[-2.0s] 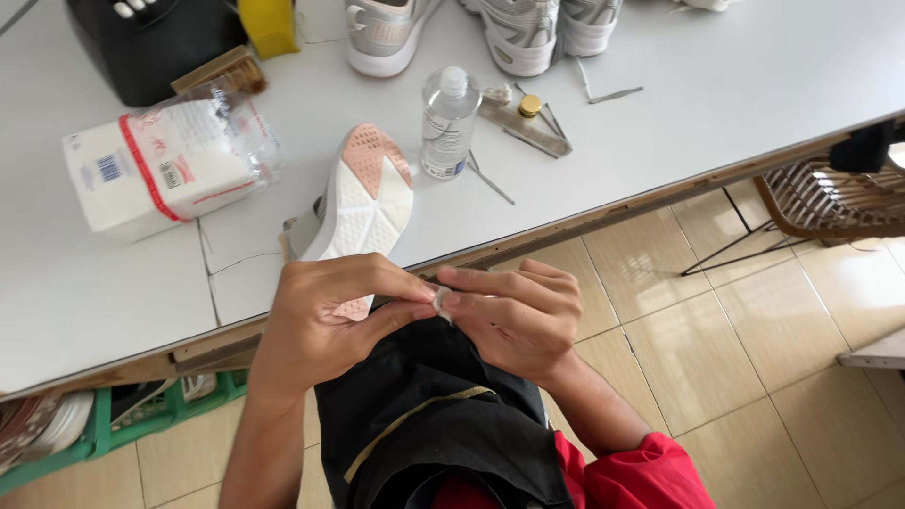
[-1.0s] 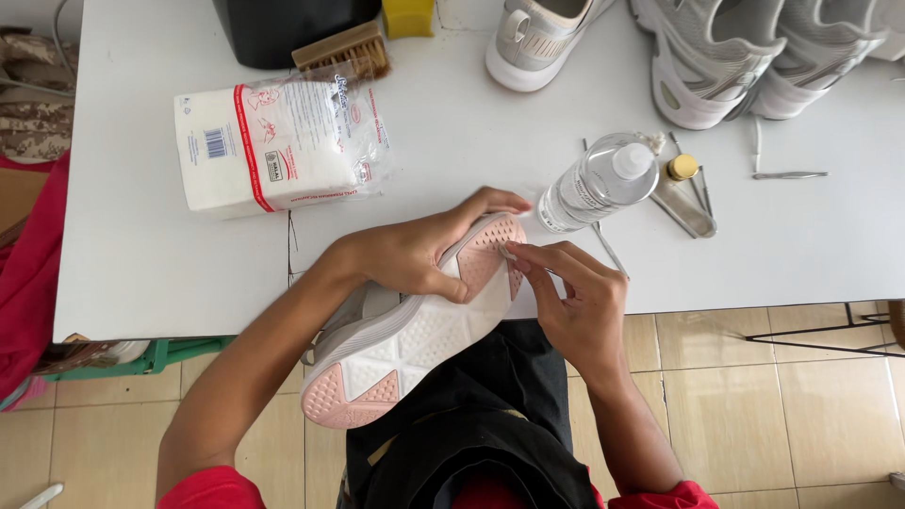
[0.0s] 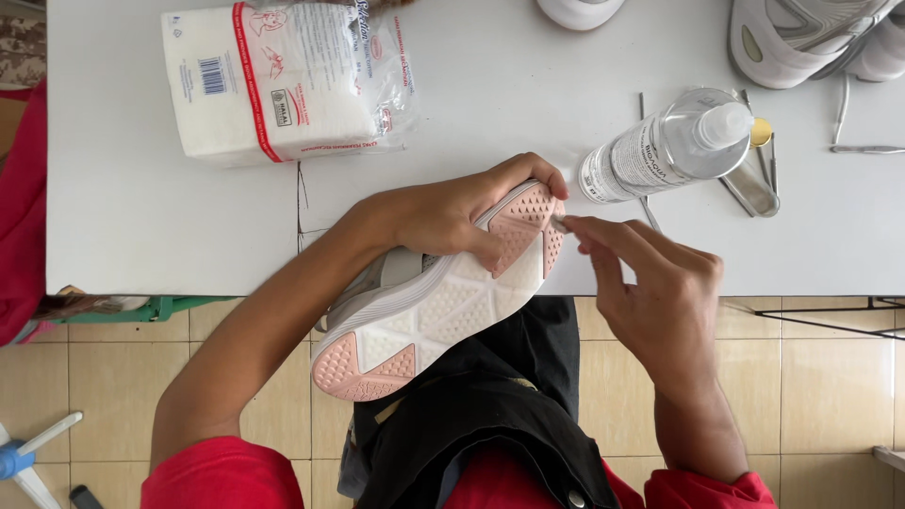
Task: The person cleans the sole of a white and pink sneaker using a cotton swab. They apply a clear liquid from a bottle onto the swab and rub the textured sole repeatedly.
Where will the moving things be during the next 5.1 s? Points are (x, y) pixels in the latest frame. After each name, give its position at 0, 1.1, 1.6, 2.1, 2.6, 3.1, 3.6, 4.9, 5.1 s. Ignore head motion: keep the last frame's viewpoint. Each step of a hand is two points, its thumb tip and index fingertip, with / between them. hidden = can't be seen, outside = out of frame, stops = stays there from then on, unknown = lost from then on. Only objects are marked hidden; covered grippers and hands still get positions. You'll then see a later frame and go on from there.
white and pink sneaker: (438, 297) (441, 294) (442, 297) (446, 300) (445, 304) (451, 303) (455, 312) (442, 310) (445, 312)
cotton swab on thin metal tool: (560, 223) (555, 227) (540, 216) (548, 223) (550, 227) (586, 227) (589, 232) (577, 222) (576, 218)
left hand: (492, 266)/(559, 202) (497, 265)/(560, 201) (498, 255)/(557, 197) (501, 262)/(562, 199) (504, 261)/(566, 195) (505, 265)/(570, 185) (581, 261)/(597, 220) (565, 238)/(577, 223) (565, 235)/(579, 217)
right hand: (592, 226)/(569, 222) (588, 227)/(562, 228) (574, 219)/(556, 218) (576, 227)/(560, 223) (586, 231)/(564, 232) (609, 228)/(595, 229) (596, 233)/(593, 230) (600, 228)/(586, 225) (602, 223)/(589, 221)

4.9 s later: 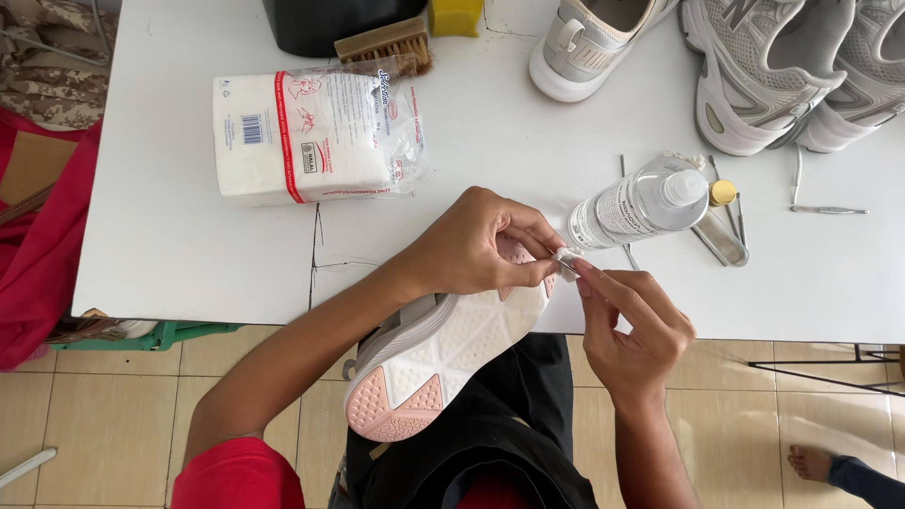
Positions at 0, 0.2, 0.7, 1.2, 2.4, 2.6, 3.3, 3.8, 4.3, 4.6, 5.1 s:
cotton swab on thin metal tool: (567, 263) (566, 260) (571, 266) (574, 269) (549, 263) (530, 276) (543, 278) (547, 262) (544, 260) (527, 275) (527, 276)
left hand: (555, 277)/(566, 264) (556, 274)/(568, 258) (562, 273)/(568, 263) (544, 301)/(576, 213) (516, 315)/(577, 244) (512, 314)/(575, 244) (514, 316)/(574, 236) (506, 319)/(567, 235) (512, 316)/(569, 237) stops
right hand: (588, 269)/(575, 266) (589, 265)/(577, 263) (573, 279)/(579, 262) (576, 274)/(567, 272) (582, 269)/(551, 269) (567, 269)/(541, 280) (567, 274)/(553, 279) (592, 255)/(555, 266) (580, 257)/(550, 266) (581, 264)/(538, 275) (566, 264)/(539, 279)

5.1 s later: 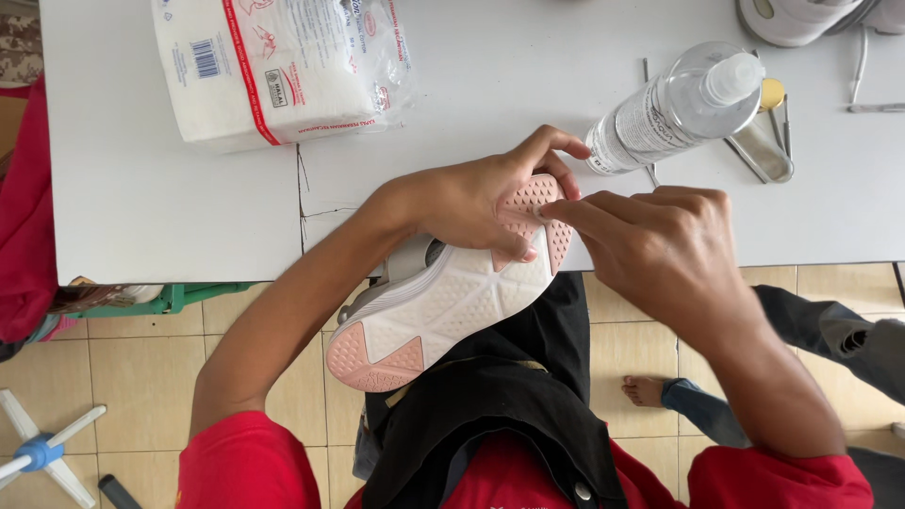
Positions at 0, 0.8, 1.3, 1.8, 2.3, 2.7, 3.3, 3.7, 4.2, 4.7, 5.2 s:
cotton swab on thin metal tool: (539, 212) (530, 211) (567, 193) (550, 219) (550, 214) (545, 210) (544, 204) (549, 209) (545, 210) (540, 214) (562, 201)
right hand: (583, 196)/(553, 215) (608, 214)/(549, 218) (602, 192)/(581, 192) (588, 217)/(561, 215) (593, 210)/(563, 206) (585, 210)/(559, 204) (585, 214)/(563, 204) (582, 214)/(561, 201) (578, 215)/(558, 200) (576, 214)/(561, 219) (606, 200)/(569, 199)

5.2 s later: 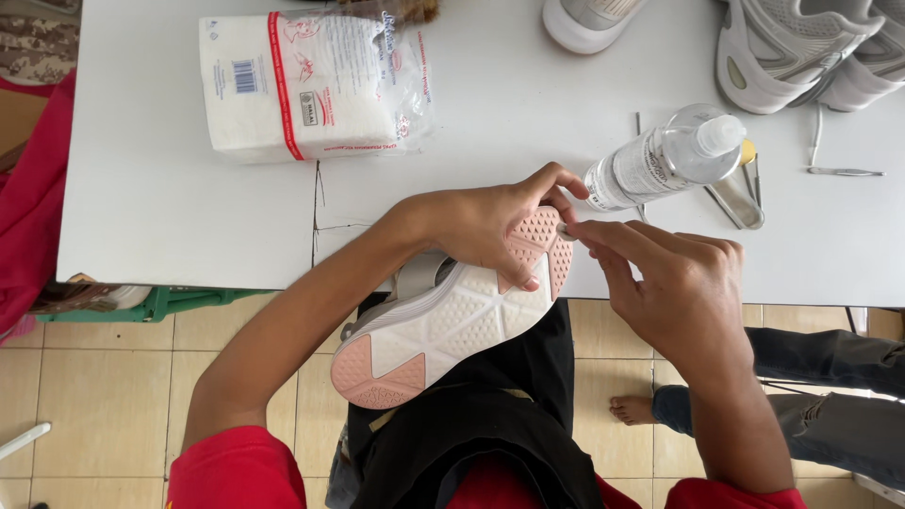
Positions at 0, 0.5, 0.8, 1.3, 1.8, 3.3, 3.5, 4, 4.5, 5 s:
cotton swab on thin metal tool: (564, 230) (564, 235) (547, 242) (545, 243) (562, 225) (544, 245) (543, 244) (556, 236) (560, 227) (566, 233)
right hand: (604, 232)/(571, 228) (607, 243)/(571, 235) (588, 248)/(557, 242) (583, 248)/(555, 242) (593, 234)/(566, 231) (576, 254)/(559, 243) (576, 256)/(556, 248) (585, 245)/(565, 247) (593, 233)/(561, 228) (591, 245)/(577, 249)

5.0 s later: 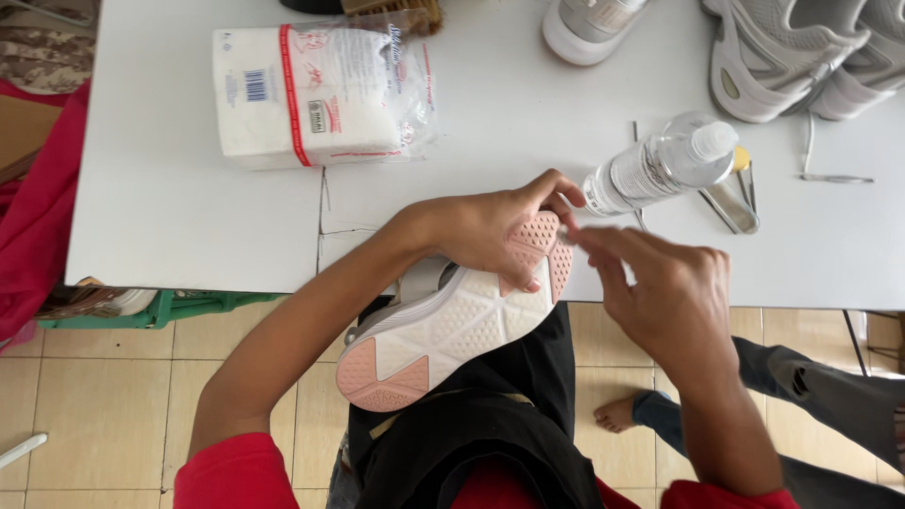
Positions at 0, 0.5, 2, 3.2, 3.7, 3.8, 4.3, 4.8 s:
cotton swab on thin metal tool: (566, 235) (551, 252) stops

